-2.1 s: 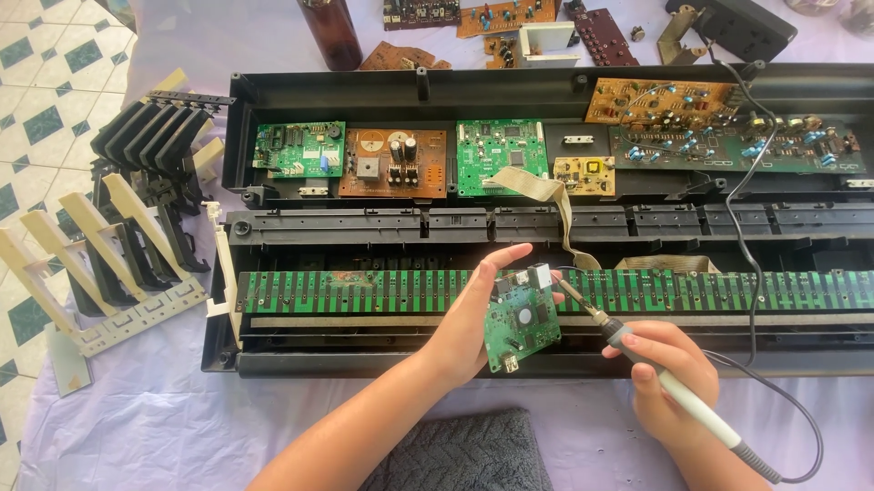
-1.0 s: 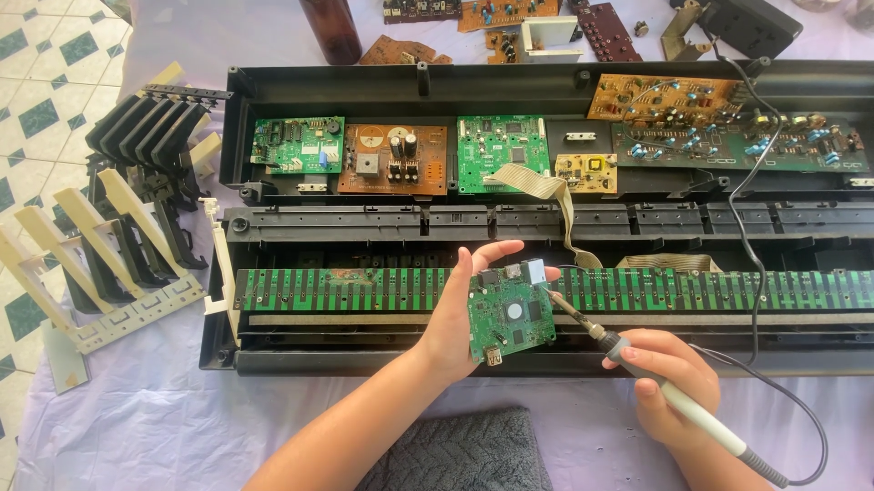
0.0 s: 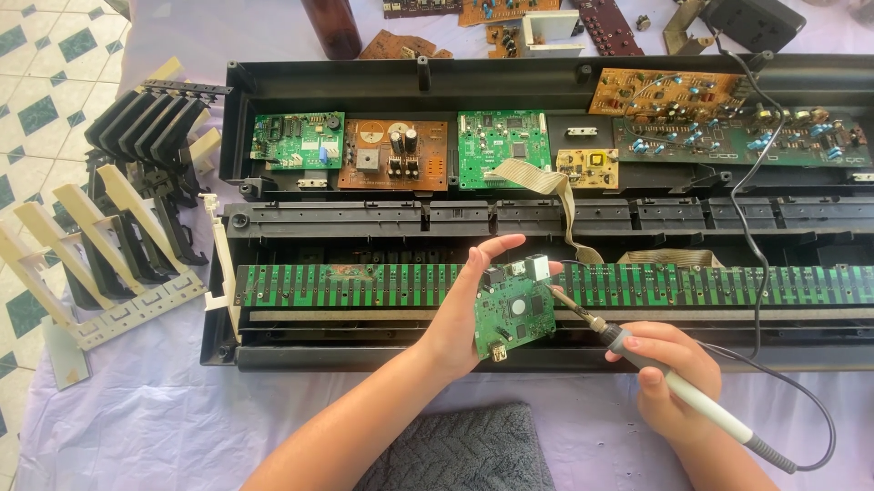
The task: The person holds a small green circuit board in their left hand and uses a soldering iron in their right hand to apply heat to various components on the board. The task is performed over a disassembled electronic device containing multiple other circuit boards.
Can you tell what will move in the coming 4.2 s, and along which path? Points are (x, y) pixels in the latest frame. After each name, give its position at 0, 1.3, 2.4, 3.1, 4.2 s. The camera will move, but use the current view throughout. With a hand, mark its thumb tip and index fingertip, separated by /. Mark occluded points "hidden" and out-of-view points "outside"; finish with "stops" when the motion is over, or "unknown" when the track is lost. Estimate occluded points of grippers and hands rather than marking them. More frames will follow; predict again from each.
white and gray soldering iron: (666, 375) (670, 372) (698, 360) (700, 357) (703, 350)
left hand: (480, 250)/(525, 241) (475, 246)/(527, 245) (462, 243)/(518, 241) stops
right hand: (652, 368)/(629, 349) (651, 365)/(628, 349) (686, 347)/(656, 340) (696, 346)/(659, 334) (690, 332)/(656, 336)

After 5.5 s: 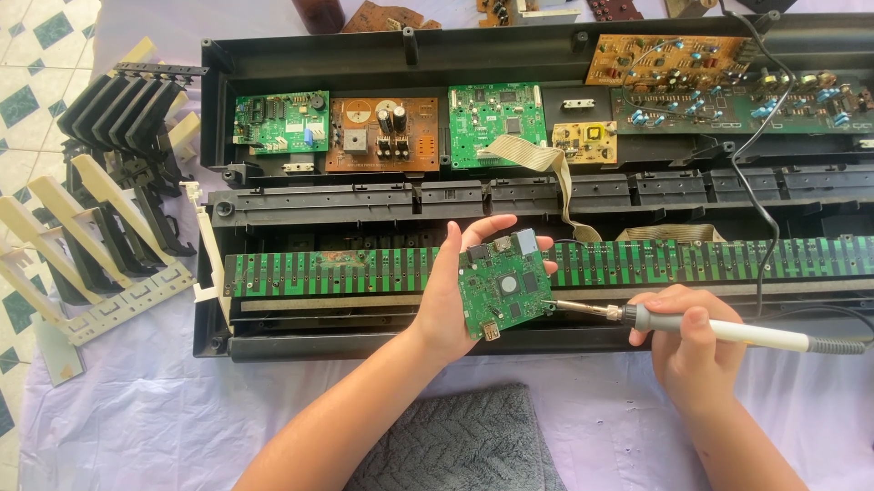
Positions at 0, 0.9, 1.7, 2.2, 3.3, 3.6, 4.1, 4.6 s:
white and gray soldering iron: (703, 327) (702, 330) (711, 322) (693, 328) (680, 336) (678, 336) (662, 345) (672, 348)
right hand: (692, 309)/(655, 315) (694, 316)/(656, 318) (708, 305)/(671, 313) (682, 316)/(650, 313) (674, 336)/(639, 322) (665, 335)/(633, 319) (647, 354)/(621, 332) (658, 348)/(630, 335)

